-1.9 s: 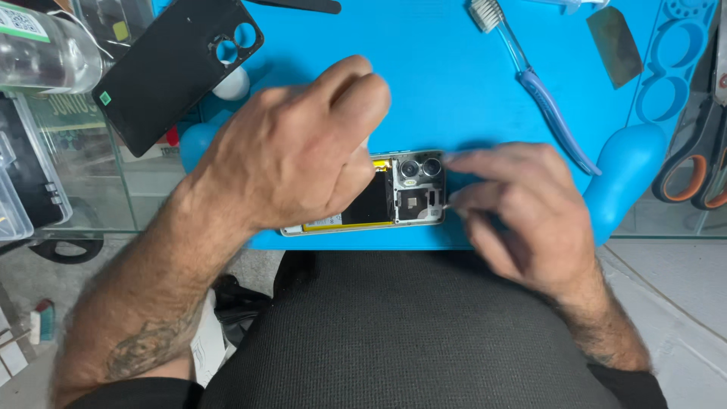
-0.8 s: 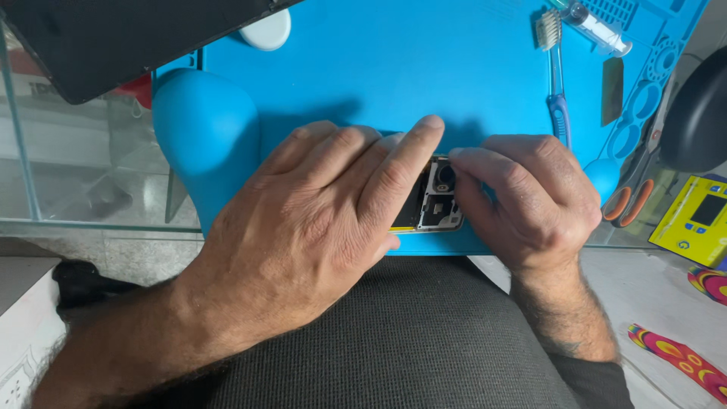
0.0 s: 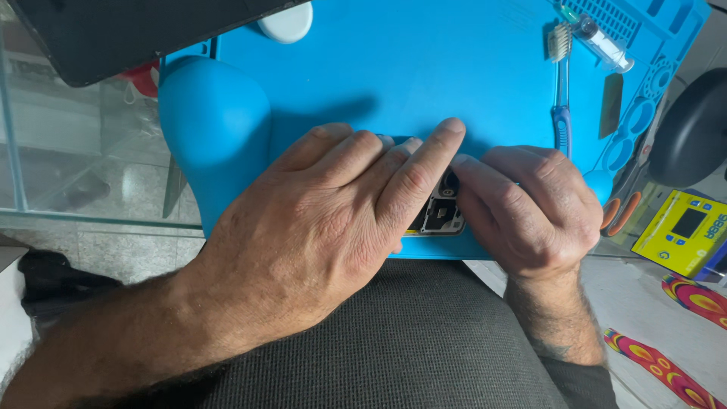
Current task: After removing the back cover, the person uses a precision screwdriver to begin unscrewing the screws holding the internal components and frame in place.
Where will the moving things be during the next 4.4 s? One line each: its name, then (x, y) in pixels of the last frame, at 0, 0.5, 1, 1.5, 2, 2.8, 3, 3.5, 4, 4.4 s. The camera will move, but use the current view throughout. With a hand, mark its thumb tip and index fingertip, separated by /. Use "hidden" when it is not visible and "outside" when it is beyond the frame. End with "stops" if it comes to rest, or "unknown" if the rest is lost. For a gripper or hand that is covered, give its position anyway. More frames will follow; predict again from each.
small thin metal tool: hidden hidden hidden hidden hidden (493, 230) (475, 249) (508, 240) (522, 216) (527, 202)
left hand: (403, 194)/(450, 131) (405, 197)/(449, 132) (407, 201)/(450, 130) (408, 199)/(449, 132) (409, 197)/(450, 131) (442, 215)/(432, 150) (417, 143)/(406, 186) (406, 151)/(414, 178) (458, 134)/(455, 141) (351, 156)/(319, 204)
right hand: (464, 168)/(460, 165) (466, 170)/(462, 167) (465, 167)/(462, 167) (462, 167)/(460, 165) (464, 163)/(458, 162) (506, 222)/(506, 227) (490, 251)/(483, 245) (517, 236)/(513, 237) (525, 211)/(525, 215) (535, 199)/(538, 201)

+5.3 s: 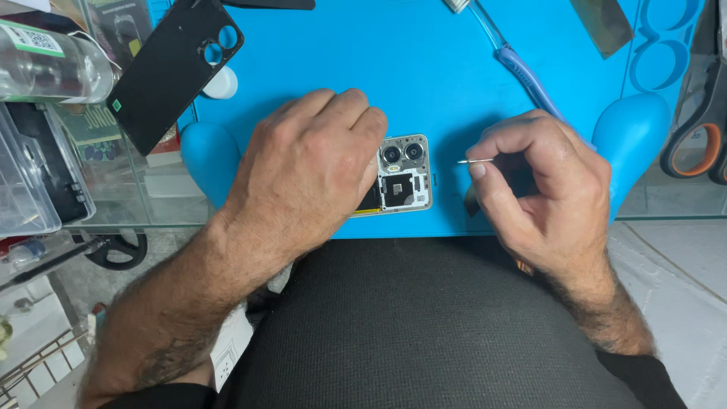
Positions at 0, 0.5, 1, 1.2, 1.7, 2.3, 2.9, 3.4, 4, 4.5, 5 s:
small thin metal tool: (473, 161) (475, 158) (486, 147) (495, 149) (470, 198) (401, 207) (400, 208) (397, 208) (395, 207) (393, 209) (400, 209)
left hand: (361, 134)/(359, 147) (320, 134)/(320, 139) (218, 258)/(229, 278) (240, 265)/(243, 287) (246, 268)/(256, 238) (354, 220)/(313, 128) stops
right hand: (476, 154)/(480, 157) (477, 151)/(483, 155) (492, 141)/(495, 145) (500, 146)/(504, 148) (476, 188)/(481, 190) (411, 202)/(410, 207) (407, 205)/(410, 209) (406, 206)/(410, 208) (405, 206)/(407, 209) (401, 207)/(406, 211) (408, 205)/(414, 210)

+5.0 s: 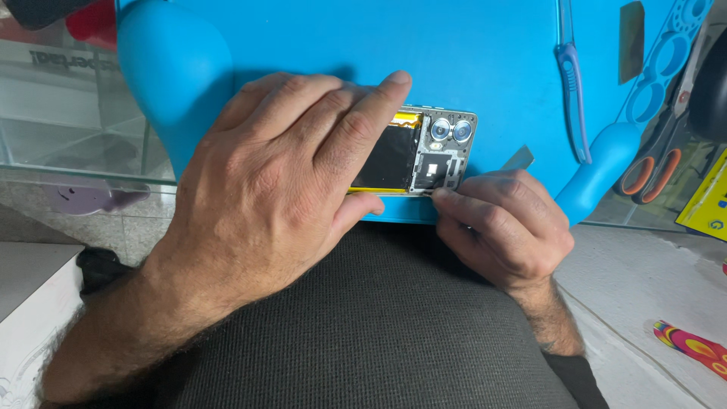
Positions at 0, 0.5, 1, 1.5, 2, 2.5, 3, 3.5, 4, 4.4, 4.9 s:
small thin metal tool: (428, 195) (482, 182) (506, 184) (470, 197) (418, 194) stops
left hand: (377, 205)/(398, 80) (444, 168)/(400, 205) (472, 176)/(427, 197) (318, 241)/(316, 255) (374, 210)/(354, 93) (376, 214)/(358, 91) (377, 213)/(356, 94) (375, 209)/(356, 90) stops
right hand: (439, 193)/(447, 199) (488, 179)/(499, 185) (512, 175)/(523, 184) (477, 197)/(482, 195) (432, 190)/(432, 196) (433, 190)/(434, 196) (434, 193)/(434, 198) (437, 191)/(433, 197) (435, 192)/(431, 198) (432, 194)/(429, 197) (435, 188)/(436, 198)

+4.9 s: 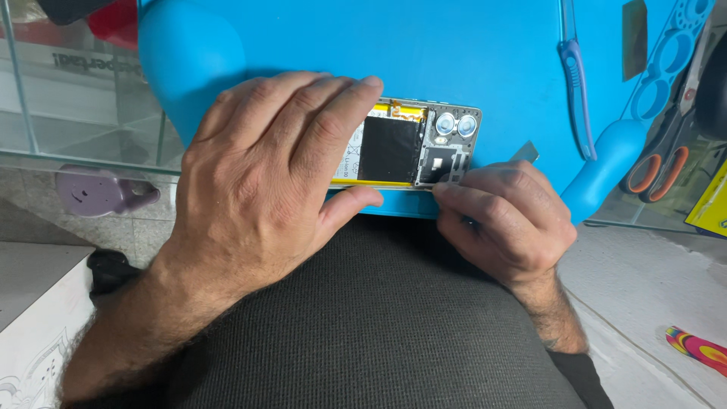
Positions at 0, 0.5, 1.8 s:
small thin metal tool: (428, 189) (426, 189) (411, 189)
right hand: (443, 183)/(445, 192) (438, 184)/(442, 191) (430, 181)/(424, 187)

